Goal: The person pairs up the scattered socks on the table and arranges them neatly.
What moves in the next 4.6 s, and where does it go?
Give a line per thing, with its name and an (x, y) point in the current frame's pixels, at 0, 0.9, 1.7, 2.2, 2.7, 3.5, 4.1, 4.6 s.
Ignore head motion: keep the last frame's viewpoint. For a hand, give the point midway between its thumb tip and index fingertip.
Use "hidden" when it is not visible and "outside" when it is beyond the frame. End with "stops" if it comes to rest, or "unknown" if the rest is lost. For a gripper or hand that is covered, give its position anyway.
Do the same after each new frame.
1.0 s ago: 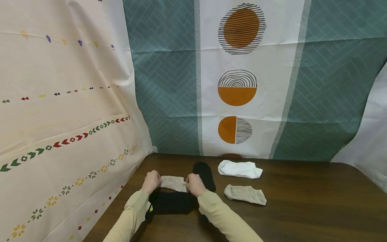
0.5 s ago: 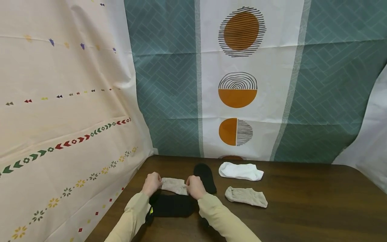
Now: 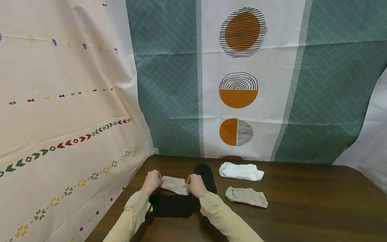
beige ankle sock: (175, 185) (178, 181) (182, 178) (187, 178) (195, 177) (206, 176) (212, 176) (218, 176)
left hand: (157, 182) (160, 177) (164, 175) (169, 174) (177, 173) (188, 172) (195, 173) (199, 173)
right hand: (186, 186) (189, 182) (194, 178) (199, 177) (206, 177) (216, 175) (224, 175) (230, 174)

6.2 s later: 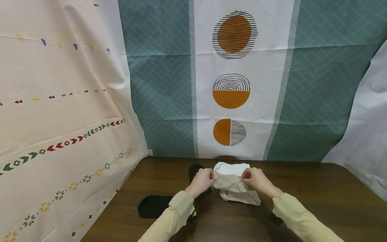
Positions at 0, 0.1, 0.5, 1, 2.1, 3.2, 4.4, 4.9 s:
beige ankle sock: (229, 182) (230, 183) (234, 188) (238, 191) (240, 193) (239, 189) (239, 184) (236, 183)
beige ankle sock: (240, 196) (240, 196) (240, 196) (240, 196) (239, 197) (239, 192) (238, 188) (237, 188)
left hand: (211, 180) (212, 180) (217, 184) (220, 189) (227, 198) (229, 197) (230, 191) (220, 179)
right hand: (242, 181) (244, 182) (249, 186) (253, 189) (249, 197) (248, 194) (246, 188) (244, 182)

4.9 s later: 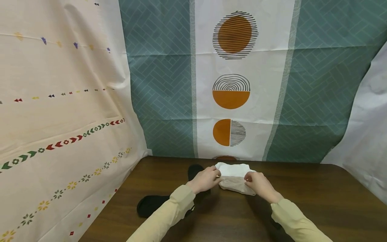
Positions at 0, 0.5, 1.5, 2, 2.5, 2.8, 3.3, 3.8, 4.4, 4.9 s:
left hand: (219, 179) (207, 178) (181, 179) (164, 184) (150, 191) (147, 193) (144, 199) stops
right hand: (243, 182) (234, 180) (207, 185) (197, 190) (189, 196) (185, 198) (181, 200) (180, 203) stops

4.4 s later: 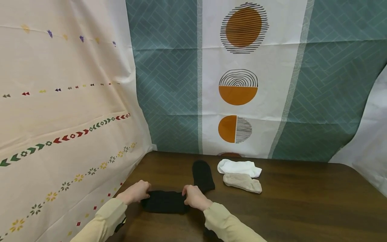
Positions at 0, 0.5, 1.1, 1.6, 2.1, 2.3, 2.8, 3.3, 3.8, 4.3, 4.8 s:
black ankle sock: (166, 202) (166, 204) (169, 203) (172, 203) (178, 200) (179, 200) (186, 198) (192, 198) (198, 197) (204, 197) (207, 197)
left hand: (146, 197) (146, 195) (149, 193) (153, 191) (157, 190) (161, 188) (167, 186) (172, 184) (179, 183) (185, 183) (189, 182)
right hand: (183, 200) (182, 200) (186, 197) (189, 196) (194, 194) (196, 194) (201, 192) (206, 191) (214, 190) (219, 190) (222, 191)

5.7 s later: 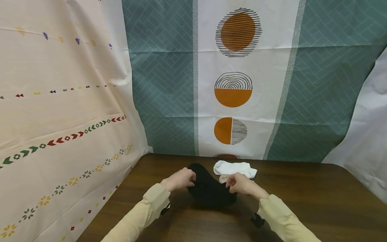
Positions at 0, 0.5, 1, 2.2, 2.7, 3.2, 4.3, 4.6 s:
black ankle sock: (212, 194) (221, 196) (228, 197) (240, 205) (243, 206) (241, 205) (224, 201) (224, 201)
left hand: (192, 185) (199, 186) (206, 189) (220, 198) (220, 200) (217, 197) (201, 177) (195, 173)
right hand: (228, 190) (236, 191) (245, 192) (259, 200) (262, 203) (260, 203) (235, 189) (225, 187)

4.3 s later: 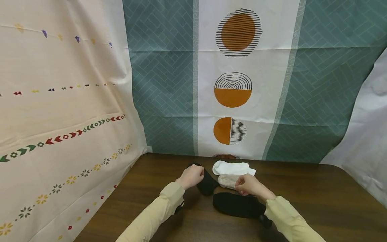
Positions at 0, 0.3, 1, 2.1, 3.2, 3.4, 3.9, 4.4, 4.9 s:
black ankle sock: (206, 183) (206, 183) (206, 183) (206, 183) (203, 174) (203, 174) (204, 174) (203, 176) (203, 178)
left hand: (200, 176) (194, 173) (188, 168) (189, 165) (188, 167) (186, 168) (181, 169) (180, 171) (177, 173)
right hand: (234, 189) (225, 187) (213, 186) (211, 189) (209, 190) (209, 191) (211, 188) stops

